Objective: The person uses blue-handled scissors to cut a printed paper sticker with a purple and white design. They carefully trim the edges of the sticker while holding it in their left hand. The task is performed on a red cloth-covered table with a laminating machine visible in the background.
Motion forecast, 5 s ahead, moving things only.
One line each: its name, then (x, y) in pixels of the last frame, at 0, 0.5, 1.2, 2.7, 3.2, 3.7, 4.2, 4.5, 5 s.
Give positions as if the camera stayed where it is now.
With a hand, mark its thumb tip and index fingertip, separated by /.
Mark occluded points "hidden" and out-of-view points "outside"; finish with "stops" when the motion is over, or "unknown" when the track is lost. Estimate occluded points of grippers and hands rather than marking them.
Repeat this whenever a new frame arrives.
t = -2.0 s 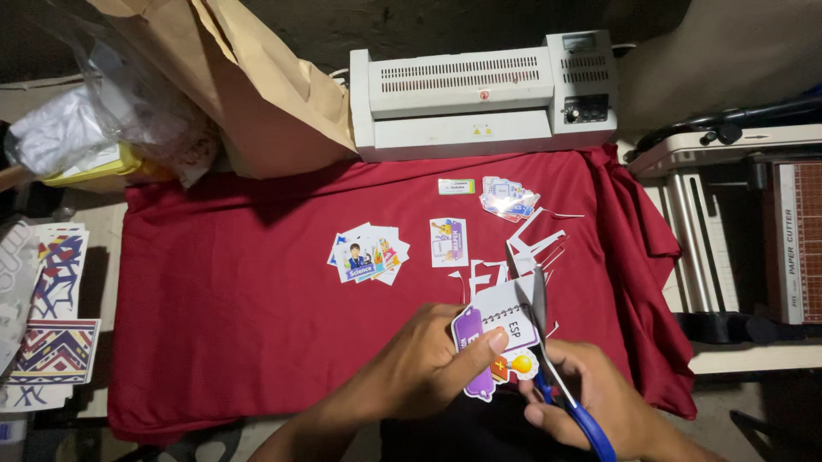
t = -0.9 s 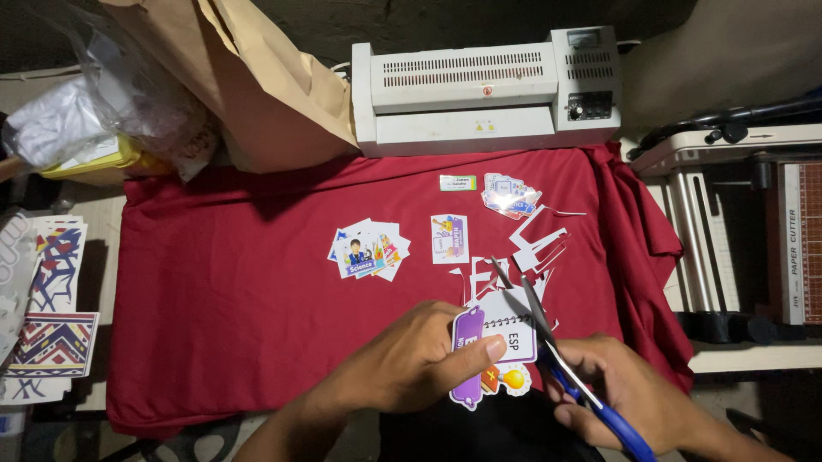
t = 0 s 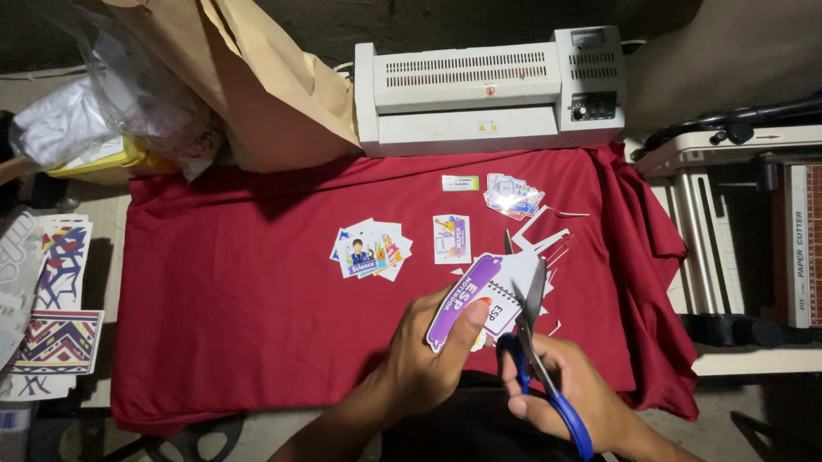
blue-handled scissors: (529, 349) (531, 351) (544, 355) (547, 355) (548, 357) (551, 358) (545, 361) (550, 361) (553, 364)
purple ESP notebook sticker: (485, 302) (476, 305) (479, 315) (482, 320) (487, 322) (486, 327) (494, 328) (495, 332) (498, 334)
left hand: (478, 305)/(486, 322) (477, 306)/(482, 322) (478, 314)/(458, 340) (483, 320)/(463, 345) (487, 322)/(476, 341) (486, 327)/(468, 352) (499, 331)/(492, 348) (494, 332)/(474, 353) (502, 337)/(483, 356)
right hand: (513, 408)/(512, 384) (521, 412)/(527, 390) (567, 423)/(572, 400) (569, 424)/(573, 405) (561, 422)/(563, 407) (576, 422)/(576, 408) (546, 431)/(546, 405) (564, 431)/(557, 402) (566, 431)/(554, 398)

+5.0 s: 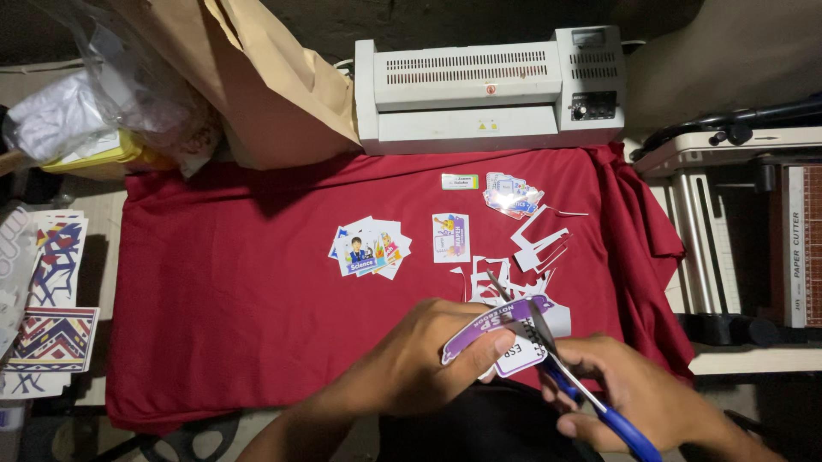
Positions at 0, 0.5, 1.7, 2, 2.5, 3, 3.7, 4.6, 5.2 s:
blue-handled scissors: (556, 363) (554, 361) (525, 326) (525, 327) (534, 325) (536, 328) (536, 336) (533, 341) (536, 344)
purple ESP notebook sticker: (503, 334) (507, 331) (485, 293) (487, 293) (487, 297) (491, 300) (495, 320) (526, 324) (528, 329)
left hand: (508, 336)/(488, 355) (511, 334)/(494, 355) (488, 293)/(477, 321) (492, 293)/(484, 319) (489, 300)/(487, 330) (492, 303)/(482, 336) (493, 293)/(475, 306) (507, 306)/(501, 324) (510, 310)/(504, 325)
right hand: (569, 431)/(557, 398) (557, 427)/(553, 403) (517, 374)/(518, 361) (516, 372)/(522, 359) (539, 379)/(542, 367) (542, 380)/(546, 372) (533, 389)/(539, 370) (508, 381)/(508, 367) (517, 383)/(515, 353)

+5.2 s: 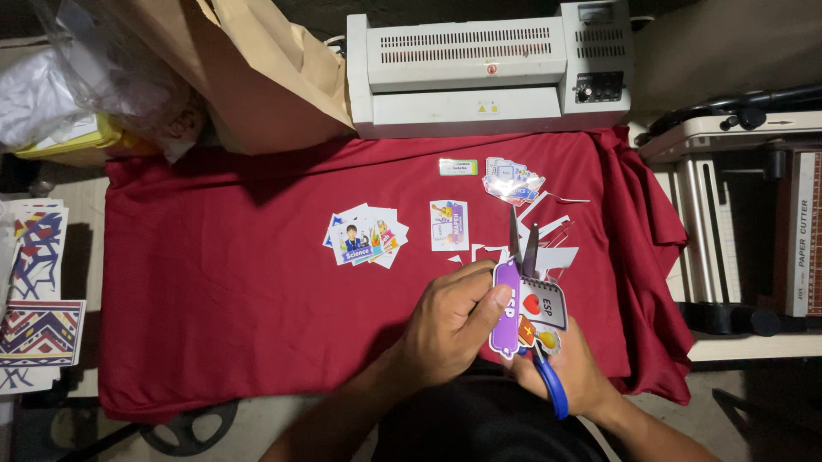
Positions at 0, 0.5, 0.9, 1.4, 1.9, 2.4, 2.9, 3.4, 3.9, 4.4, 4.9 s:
blue-handled scissors: (532, 323) (545, 328) (559, 329) (562, 329) (552, 326) (549, 325) (559, 333) (564, 337) (560, 334) (556, 273) (577, 161)
purple ESP notebook sticker: (527, 311) (516, 323) (504, 333) (507, 336) (532, 334) (545, 332) (523, 341) (510, 352) (495, 353) (497, 298) (516, 187)
left hand: (508, 291)/(501, 306) (503, 298)/(476, 318) (496, 307)/(467, 320) (497, 310)/(473, 327) (511, 310)/(496, 330) (517, 308)/(509, 329) (508, 315)/(505, 325) (499, 323)/(501, 338) (493, 325)/(492, 344) (476, 295)/(489, 307) (444, 270)/(441, 267)
right hand: (512, 362)/(511, 333) (543, 373)/(532, 359) (571, 379)/(554, 370) (565, 384)/(557, 375) (532, 377)/(521, 358) (523, 376)/(514, 349) (556, 383)/(533, 361) (578, 391)/(568, 377) (585, 390)/(589, 376) (515, 310)/(511, 306) (550, 189)/(560, 193)

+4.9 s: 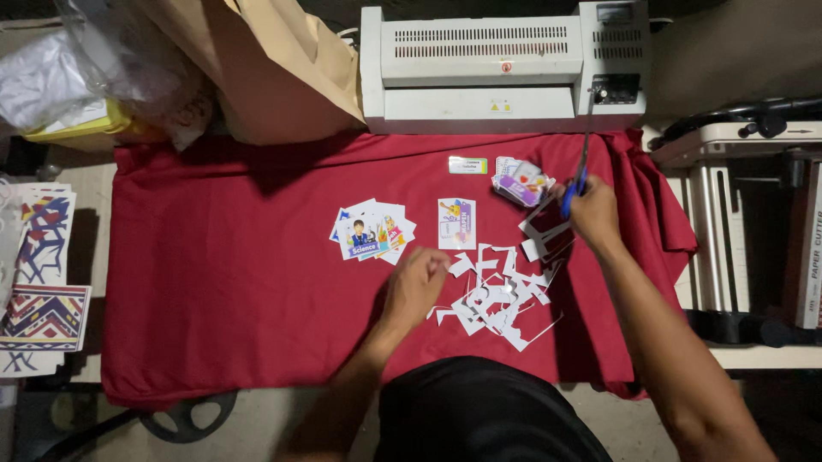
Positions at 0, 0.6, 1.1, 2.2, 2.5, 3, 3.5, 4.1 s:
blue-handled scissors: (583, 160) (554, 256) (535, 228) (504, 326) (507, 326) (518, 328) (524, 332) (529, 344)
purple MAPEH notebook sticker: (457, 223) (454, 214) (456, 244) (389, 331) (409, 336) (441, 331) (459, 327) (477, 342)
left hand: (445, 268)/(443, 264) (440, 206)/(448, 189) (448, 226)/(451, 210) (474, 277)/(477, 274) (481, 286)/(486, 283) (491, 297)/(499, 294) (493, 299)/(503, 294) (503, 311)/(514, 321)
right hand: (554, 188)/(564, 193) (527, 275)/(534, 275) (501, 260)/(504, 254) (488, 383)/(493, 363) (491, 379)/(499, 370) (499, 389)/(496, 361) (505, 388)/(509, 373) (507, 400)/(508, 379)

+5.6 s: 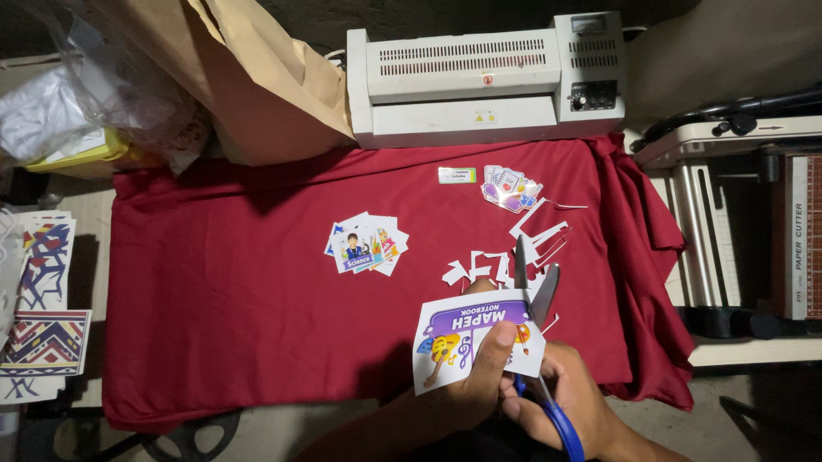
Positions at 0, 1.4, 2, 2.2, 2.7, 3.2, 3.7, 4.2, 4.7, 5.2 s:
blue-handled scissors: (534, 359) (528, 343) (526, 344) (527, 344) (530, 345) (529, 343) (527, 340) (525, 340) (535, 345) (538, 345)
purple MAPEH notebook sticker: (478, 340) (456, 297) (463, 295) (462, 296) (461, 293) (461, 292) (463, 290) (468, 286) (486, 316) (489, 325)
left hand: (511, 325)/(519, 340) (481, 302)/(492, 299) (480, 308)/(493, 304) (481, 306)/(494, 303) (477, 308)/(493, 312) (483, 302)/(496, 306) (482, 301)/(494, 303) (477, 283)/(488, 301) (495, 310)/(506, 323) (499, 322)/(510, 332)
right hand: (511, 404)/(506, 383) (516, 394)/(521, 388) (515, 407)/(515, 385) (519, 408)/(522, 387) (531, 407)/(533, 393) (525, 398)/(537, 397) (517, 394)/(532, 395) (509, 394)/(522, 391) (514, 394)/(519, 381) (515, 390)/(515, 380)

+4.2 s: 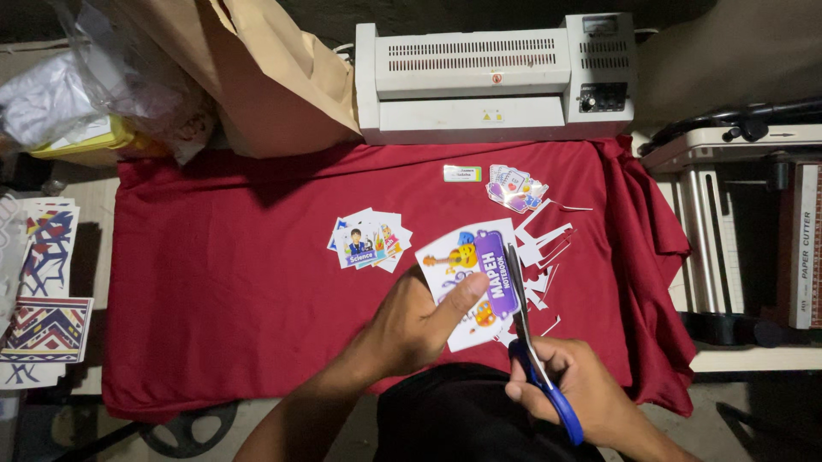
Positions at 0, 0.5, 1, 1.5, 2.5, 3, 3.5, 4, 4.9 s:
blue-handled scissors: (527, 339) (536, 344) (539, 344) (541, 341) (552, 341) (558, 324) (529, 320) (534, 327) (547, 336)
purple MAPEH notebook sticker: (471, 282) (489, 312) (492, 321) (494, 329) (492, 334) (497, 314) (471, 286) (467, 290) (469, 296)
left hand: (480, 280)/(491, 298) (498, 307)/(509, 320) (501, 318)/(512, 330) (504, 325)/(511, 343) (504, 332)/(515, 345) (489, 358)/(503, 320) (473, 300)/(489, 303) (470, 299)/(482, 307) (472, 311)/(477, 319)
right hand: (509, 392)/(522, 390) (514, 392)/(520, 379) (515, 388)/(515, 377) (520, 387)/(499, 347) (549, 397)/(554, 388) (551, 381)/(562, 375) (507, 375)/(511, 361) (523, 387)/(528, 370) (545, 402)/(550, 381)

